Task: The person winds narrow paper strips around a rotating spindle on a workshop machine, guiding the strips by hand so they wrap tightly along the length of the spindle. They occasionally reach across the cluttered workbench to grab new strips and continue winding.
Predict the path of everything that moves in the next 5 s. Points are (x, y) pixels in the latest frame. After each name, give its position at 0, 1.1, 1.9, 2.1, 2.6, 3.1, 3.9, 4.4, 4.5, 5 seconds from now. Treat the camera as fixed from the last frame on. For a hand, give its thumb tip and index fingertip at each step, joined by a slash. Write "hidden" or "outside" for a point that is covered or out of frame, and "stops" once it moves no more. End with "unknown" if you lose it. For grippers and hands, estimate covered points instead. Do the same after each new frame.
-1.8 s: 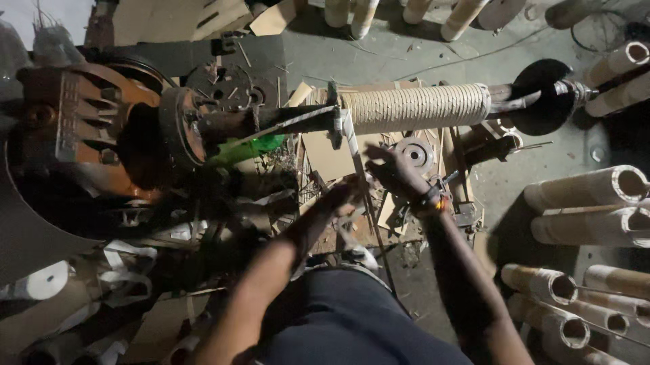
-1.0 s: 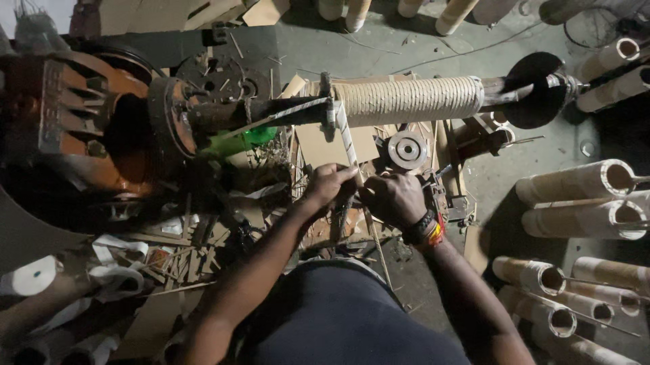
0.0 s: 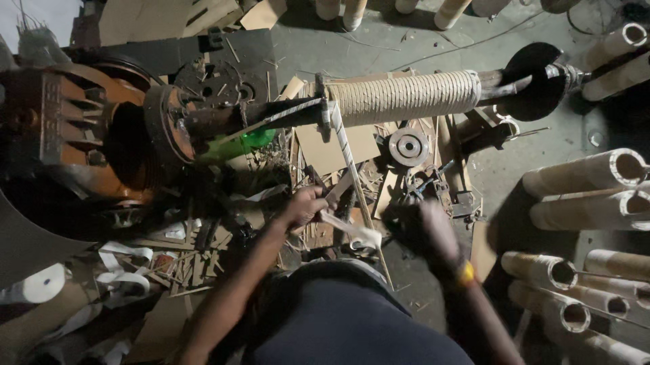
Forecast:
white cloth tape strip: (347, 227) (418, 199) (373, 184) (376, 185) (347, 208) (342, 202) (388, 267) (370, 240) (334, 225) (346, 239)
long narrow paper-covered strip: (354, 174) (345, 162) (343, 164) (343, 163) (349, 176) (349, 186) (346, 194) (353, 201) (353, 201) (351, 207)
left hand: (328, 205)/(335, 202) (539, 304)/(570, 280) (339, 161)/(336, 166) (342, 161)/(340, 166) (351, 178)/(346, 189) (347, 217)/(337, 223) (346, 194)/(342, 186) (335, 223)/(332, 226) (330, 235)/(324, 241) (355, 262)/(344, 262)
right hand: (386, 215)/(384, 218) (349, 166)/(347, 173) (357, 173)/(348, 177) (358, 172)/(348, 179) (351, 209)/(342, 222) (355, 205)/(352, 191) (352, 209)/(339, 214) (416, 242)/(404, 238) (423, 234)/(420, 238) (352, 220)/(351, 211)

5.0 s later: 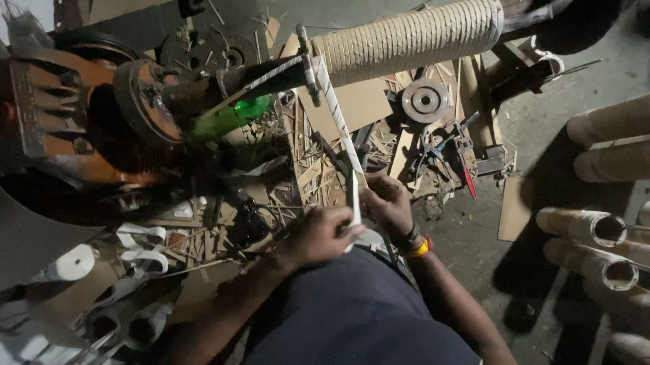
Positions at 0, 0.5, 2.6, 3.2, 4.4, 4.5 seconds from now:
white cloth tape strip: (355, 208) (427, 223) (369, 226) (375, 226) (377, 215) (378, 215)
long narrow paper-covered strip: (360, 174) (358, 177) (365, 193) (363, 194) (357, 189) (358, 190)
left hand: (361, 233)/(350, 233) (442, 265)/(430, 247) (354, 218)/(356, 218) (386, 231)/(378, 233) (339, 147)/(341, 149) (338, 143)/(341, 144)
right hand: (360, 188)/(360, 179) (368, 190)/(362, 187) (401, 221)/(399, 218) (376, 224)/(377, 198) (380, 208)/(371, 219) (379, 205)/(370, 220)

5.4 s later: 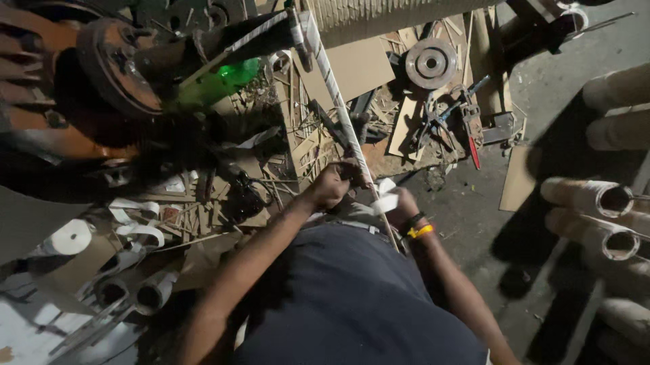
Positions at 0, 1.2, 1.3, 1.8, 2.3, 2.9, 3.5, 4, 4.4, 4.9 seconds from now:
white cloth tape strip: (385, 200) (366, 166) (362, 164) (359, 155) (360, 178) (336, 183) (354, 174) (348, 182) (345, 191) (341, 189)
long narrow paper-covered strip: (364, 170) (367, 150) (364, 147) (359, 130) (356, 161) (354, 142) (382, 142) (370, 150) (351, 162) (336, 147)
dark metal bar tool: (329, 124) (329, 124) (329, 124) (329, 124) (329, 124) (329, 124) (329, 124) (329, 124) (329, 124) (312, 99)
left hand: (361, 179)/(367, 179) (365, 181)/(367, 178) (364, 181)/(366, 181) (355, 193)/(363, 171) (355, 185)/(356, 185) (321, 175)/(318, 173) (246, 138)/(232, 135) (312, 152)/(314, 140) (353, 136)/(355, 131) (350, 128)/(353, 121)
right hand: (373, 201)/(370, 196) (372, 163)/(366, 163) (370, 163)/(364, 159) (364, 149)/(363, 146) (366, 177)/(361, 182) (360, 169)/(357, 178) (383, 171)/(379, 179) (373, 179)/(368, 191) (361, 199)/(357, 205) (349, 187)/(347, 190)

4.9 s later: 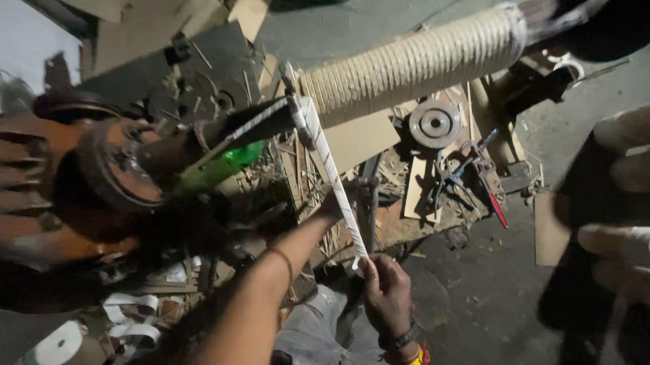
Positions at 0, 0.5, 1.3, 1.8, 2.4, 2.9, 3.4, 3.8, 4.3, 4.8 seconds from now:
long narrow paper-covered strip: (347, 215) (339, 203) (337, 196) (335, 193) (332, 190) (327, 187) (319, 168) (323, 170) (320, 164) (317, 161)
dark metal bar tool: (319, 167) (214, 180) (259, 67) (272, 41) outside (262, 24) outside (261, 1) outside outside
left hand: (360, 192)/(362, 184) (218, 178)/(226, 182) (304, 72)/(310, 62) (311, 57)/(313, 46) (286, 1)/(286, 26) (277, 23)/(278, 37) outside/(262, 0) (289, 1)/(286, 21) outside/(288, 7) outside/(289, 26)
right hand: (367, 261)/(364, 264) (360, 253)/(360, 253) (357, 249)/(358, 250) (352, 245)/(354, 243) (351, 240)/(353, 243) (348, 236)/(351, 232) (341, 216)/(342, 218) (340, 211)/(340, 210) (337, 207)/(337, 209) (334, 202)/(335, 204)

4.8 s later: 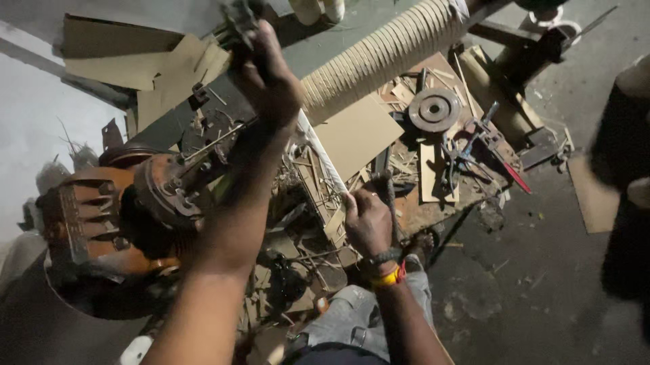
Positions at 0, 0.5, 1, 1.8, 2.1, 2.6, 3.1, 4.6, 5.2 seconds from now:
long narrow paper-covered strip: (326, 162) (325, 160) (321, 156) (322, 155) (317, 148) (319, 150) (314, 146) (308, 140) (308, 141)
dark metal bar tool: (244, 25) (253, 36) (219, 15) (249, 38) (235, 29) (252, 41) (226, 27) (218, 39) (221, 40)
left hand: (268, 28)/(278, 54) (261, 13)/(270, 33) (253, 5)/(257, 10) (273, 37)/(275, 31) (260, 22)/(257, 22) (257, 27)/(261, 29) (253, 27)/(263, 32) (252, 37)/(258, 37) (272, 41)/(264, 27)
right hand: (348, 196)/(350, 199) (341, 187)/(345, 192) (340, 187)/(345, 192) (339, 181)/(341, 186) (334, 175)/(338, 180) (333, 172)/(338, 175) (330, 171)/(334, 175) (322, 162)/(326, 165) (322, 161)/(326, 164)

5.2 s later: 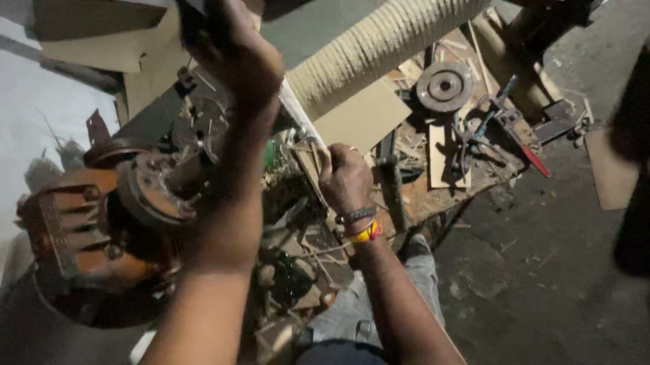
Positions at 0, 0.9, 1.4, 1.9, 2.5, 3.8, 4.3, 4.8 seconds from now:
long narrow paper-covered strip: (308, 130) (317, 131) (306, 126) (310, 123) (313, 125) (301, 107) (304, 109) (313, 96)
dark metal bar tool: (203, 18) (250, 45) (236, 10) (240, 34) (249, 33) (214, 10) (248, 6) (209, 129)
left hand: (261, 16)/(252, 0) (269, 22)/(264, 11) (257, 10)/(262, 10) (249, 19)/(259, 15) (268, 31)/(279, 53) (254, 3)/(259, 16) (276, 16)/(281, 38) (257, 111)/(264, 127)
right hand: (323, 151)/(327, 154) (321, 142)/(327, 147) (315, 137)/(320, 140) (320, 136)/(323, 139) (316, 133)/(321, 139) (306, 108)/(314, 115) (308, 103)/(322, 115) (318, 102)/(332, 116)

